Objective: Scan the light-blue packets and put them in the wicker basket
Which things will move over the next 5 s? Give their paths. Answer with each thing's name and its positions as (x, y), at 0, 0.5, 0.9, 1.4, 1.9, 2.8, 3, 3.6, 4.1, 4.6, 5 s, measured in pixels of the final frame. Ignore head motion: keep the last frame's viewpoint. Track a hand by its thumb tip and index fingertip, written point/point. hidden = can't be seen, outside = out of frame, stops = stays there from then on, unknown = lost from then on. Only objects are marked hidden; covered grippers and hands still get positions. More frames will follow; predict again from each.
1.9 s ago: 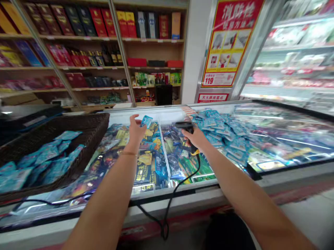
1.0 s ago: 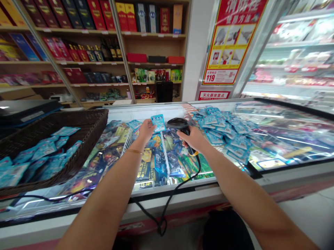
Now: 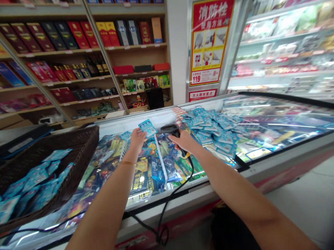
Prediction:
black and yellow barcode scanner: (175, 133) (230, 118) (234, 120) (182, 123) (178, 131) (177, 134) (175, 133) (171, 135) (183, 129) (239, 116) (219, 120)
light-blue packet: (147, 128) (192, 112) hidden hidden hidden hidden hidden hidden hidden hidden hidden
light-blue packet: hidden hidden hidden hidden hidden (139, 128) (142, 125) (144, 126) (149, 124) (199, 112) hidden
left hand: (148, 132)/(142, 130) (195, 117)/(188, 111) (198, 116)/(194, 112) (141, 135)/(133, 130) (139, 134)/(130, 135) (139, 129)/(136, 130) (143, 128)/(137, 129) (145, 129)/(140, 130) (150, 125)/(144, 127) (201, 112)/(195, 111) (178, 119)/(175, 117)
right hand: (166, 137)/(173, 139) (220, 116)/(224, 120) (222, 119)/(227, 123) (174, 124)/(179, 127) (170, 133)/(175, 134) (169, 137)/(174, 139) (168, 138)/(174, 140) (166, 141)/(172, 143) (176, 132)/(181, 134) (228, 116)/(232, 120) (208, 121)/(213, 124)

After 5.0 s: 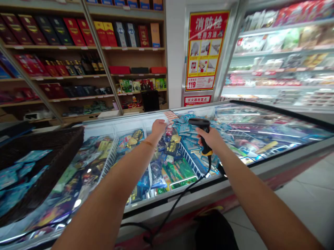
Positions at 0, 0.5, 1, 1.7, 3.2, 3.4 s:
black and yellow barcode scanner: (204, 129) (163, 136) (165, 140) (163, 140) (174, 133) (207, 124)
light-blue packet: hidden hidden hidden (131, 136) (144, 132) (173, 120)
left hand: (167, 125)/(164, 122) (109, 142)/(101, 141) unknown
right hand: (193, 129)/(198, 133) (155, 137)/(160, 139) (157, 142)/(162, 143) (155, 144)/(161, 146) (165, 135)/(170, 138) (198, 124)/(201, 128)

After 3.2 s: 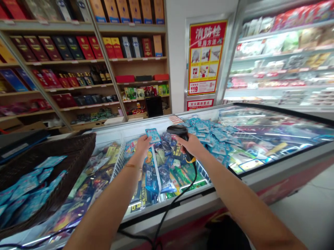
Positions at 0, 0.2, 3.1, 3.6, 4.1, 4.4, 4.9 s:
black and yellow barcode scanner: (183, 135) (215, 126) (165, 146) stops
light-blue packet: (153, 135) (180, 124) hidden hidden hidden hidden hidden
handful of light-blue packets: hidden hidden hidden (47, 158) (90, 127) (91, 151) (96, 154)
left hand: (154, 134)/(152, 137) (180, 125)/(175, 122) unknown
right hand: (175, 138)/(179, 140) (205, 126)/(209, 130) (158, 148)/(163, 150) stops

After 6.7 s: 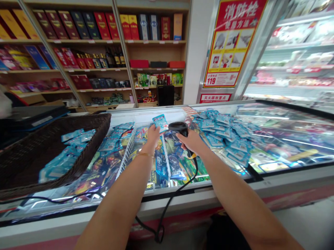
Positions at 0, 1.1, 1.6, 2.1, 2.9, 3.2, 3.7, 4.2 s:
black and yellow barcode scanner: (183, 132) (185, 130) (253, 118) (246, 118) (189, 130) (190, 131) (183, 133) (181, 134)
light-blue packet: (160, 123) (161, 124) (210, 110) hidden hidden hidden hidden hidden
light-blue packet: hidden hidden hidden hidden hidden (132, 123) (154, 125) (155, 125)
left hand: (162, 126)/(161, 127) (162, 128)/(161, 127) (209, 111)/(204, 108) unknown
right hand: (176, 134)/(181, 138) (177, 133)/(182, 136) (239, 116)/(244, 121) (235, 117)/(239, 121) (181, 131)/(185, 133) (181, 132)/(184, 133) (176, 138)/(181, 141) (175, 140)/(180, 143)

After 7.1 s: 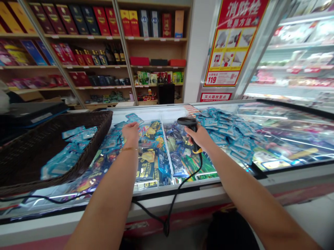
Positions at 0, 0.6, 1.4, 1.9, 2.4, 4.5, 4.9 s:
black and yellow barcode scanner: (192, 128) (186, 129) (184, 130) (225, 122) (280, 129) (193, 129) (192, 130)
light-blue packet: (134, 119) (154, 116) (153, 117) (178, 111) (226, 111) hidden hidden
left hand: (139, 123)/(137, 123) (154, 122)/(152, 124) (154, 122)/(152, 124) (175, 114)/(171, 114) (234, 118)/(229, 116) (138, 137)/(128, 135) unknown
right hand: (183, 128)/(188, 130) (178, 133)/(182, 136) (177, 135)/(182, 138) (214, 123)/(218, 127) (264, 126)/(269, 132) (182, 129)/(187, 131) (182, 131)/(186, 132)

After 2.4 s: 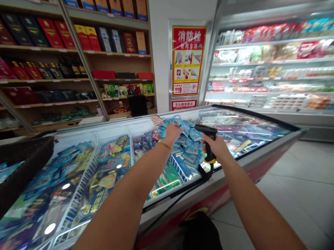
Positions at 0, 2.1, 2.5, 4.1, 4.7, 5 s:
black and yellow barcode scanner: (210, 136) (145, 147) (144, 147) (134, 150) (187, 133) (194, 133)
light-blue packet: hidden hidden hidden (108, 143) (152, 129) hidden
left hand: (184, 129)/(180, 127) (90, 164)/(78, 163) unknown
right hand: (200, 135)/(204, 140) (134, 149)/(142, 148) (134, 150)/(141, 150) (128, 157)/(133, 158) (177, 133)/(182, 137) (183, 132)/(189, 136)

